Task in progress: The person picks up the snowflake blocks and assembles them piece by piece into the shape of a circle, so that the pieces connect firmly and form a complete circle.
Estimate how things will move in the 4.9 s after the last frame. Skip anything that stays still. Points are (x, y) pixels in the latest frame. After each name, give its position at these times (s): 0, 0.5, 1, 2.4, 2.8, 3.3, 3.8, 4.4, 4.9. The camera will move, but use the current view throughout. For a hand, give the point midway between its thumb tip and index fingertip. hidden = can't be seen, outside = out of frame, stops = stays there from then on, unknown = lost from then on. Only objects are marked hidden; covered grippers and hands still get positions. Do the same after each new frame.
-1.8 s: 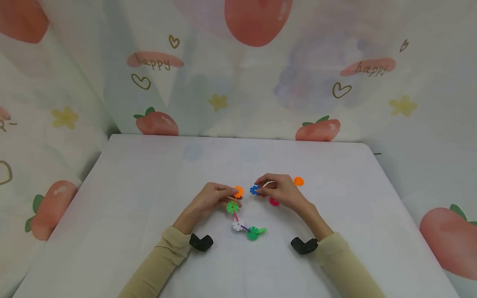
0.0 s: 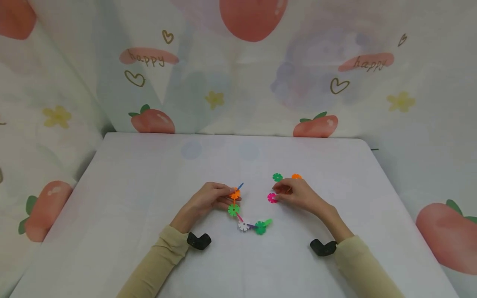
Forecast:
multicolored snowflake block chain: (242, 224) (240, 224) (239, 224) (240, 224) (239, 224) (244, 231) (243, 235) stops
blue snowflake block: (240, 186) (238, 186) (238, 187) (239, 187) (239, 188) (240, 193) (232, 198) stops
pink snowflake block: (272, 198) (270, 199) (270, 199) (247, 182) (246, 182) (245, 187) (237, 192) stops
right hand: (282, 193) (282, 197) (282, 198) (258, 179) (256, 180) (255, 182) (252, 185) (283, 179) (286, 177)

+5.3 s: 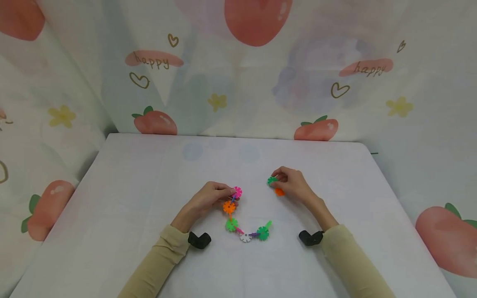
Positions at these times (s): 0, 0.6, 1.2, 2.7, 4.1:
pink snowflake block: (237, 192) (238, 193) (239, 195) (235, 202) (232, 200)
green snowflake block: (272, 181) (255, 187) (245, 192) (242, 193) (239, 192)
orange snowflake block: (280, 191) hidden hidden hidden (266, 187)
right hand: (280, 181) (264, 187) (255, 192) (258, 188) (275, 187)

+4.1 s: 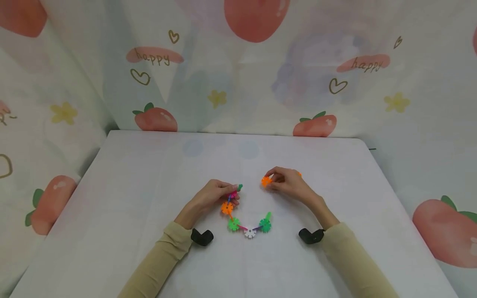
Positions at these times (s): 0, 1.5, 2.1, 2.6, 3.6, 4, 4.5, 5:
multicolored snowflake block chain: (250, 233) (248, 233) (248, 233) (247, 231) (260, 234) stops
blue snowflake block: (230, 201) (229, 203) (229, 202) (227, 201) (230, 211) stops
green snowflake block: (239, 187) (239, 190) (238, 190) (237, 190) (233, 195) stops
orange snowflake block: (266, 182) (246, 187) (245, 186) (243, 186) (236, 188) stops
right hand: (275, 182) (253, 185) (253, 183) (251, 183) (257, 177) (280, 179) (299, 180) (294, 184)

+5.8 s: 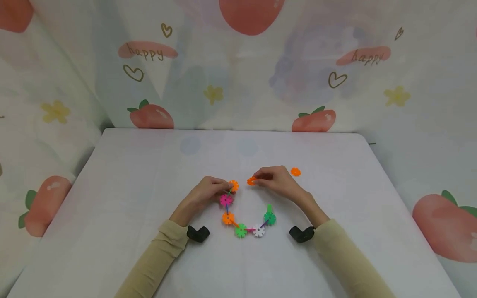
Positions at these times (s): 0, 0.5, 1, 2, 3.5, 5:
orange snowflake block: (233, 185) (233, 187) (235, 189) (231, 192) stops
orange snowflake block: (252, 181) (240, 184) (239, 184) (236, 185) (236, 186) (235, 190)
orange snowflake block: (296, 172) (296, 172) (296, 172) hidden (264, 181) (241, 185)
right hand: (262, 181) (251, 184) (249, 183) (284, 178) (273, 180) (251, 182)

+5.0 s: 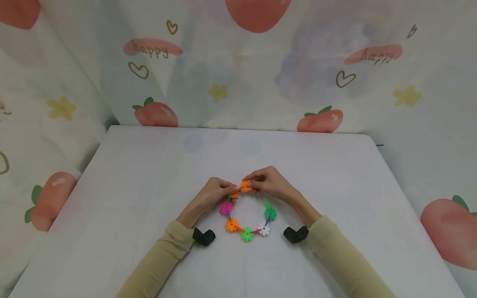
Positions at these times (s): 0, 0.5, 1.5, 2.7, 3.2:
multicolored snowflake block chain: (263, 229) (265, 229) (265, 220) (266, 209) (262, 193)
blue snowflake block: (230, 218) (231, 217) (232, 216) (237, 219) (232, 201)
pink snowflake block: (227, 209) (228, 208) (227, 207) (231, 212) (228, 194)
green snowflake block: (230, 200) (231, 201) (230, 200) (232, 205) (229, 187)
orange snowflake block: (234, 195) (235, 196) (233, 195) (234, 199) (231, 183)
orange snowflake block: (238, 190) (238, 187) (237, 187) (237, 191) (236, 176)
orange snowflake block: (245, 185) (246, 185) (244, 184) (243, 188) (242, 173)
left hand: (248, 188) (249, 188) (248, 188) (250, 194) (247, 179)
right hand: (255, 182) (269, 183) (272, 197) (262, 191) (260, 178)

